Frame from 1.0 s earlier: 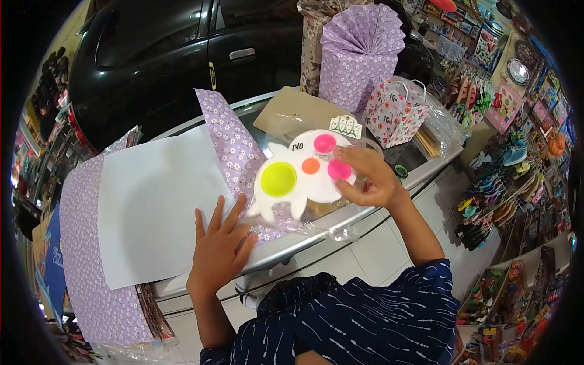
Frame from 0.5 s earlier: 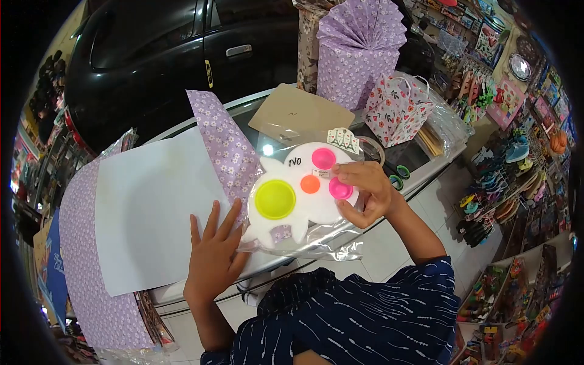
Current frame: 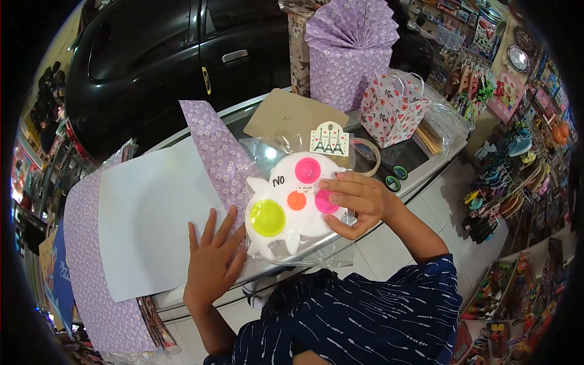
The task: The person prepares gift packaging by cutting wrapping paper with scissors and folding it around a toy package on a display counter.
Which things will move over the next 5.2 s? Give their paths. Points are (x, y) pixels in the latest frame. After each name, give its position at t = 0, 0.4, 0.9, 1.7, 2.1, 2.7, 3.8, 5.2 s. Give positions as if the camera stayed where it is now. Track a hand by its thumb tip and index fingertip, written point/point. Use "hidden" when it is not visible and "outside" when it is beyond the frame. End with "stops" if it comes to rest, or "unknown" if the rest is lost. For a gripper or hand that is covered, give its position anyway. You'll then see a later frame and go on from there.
white pop-it toy in clear plastic package: (296, 201) (297, 195) (297, 198) (293, 127) stops
right hand: (331, 212)/(330, 204) (332, 207)/(332, 218) (331, 201)/(334, 218) (324, 135)/(311, 119) (304, 162)/(299, 133) (304, 158)/(306, 144) (264, 266)/(249, 223) (281, 268)/(267, 241)

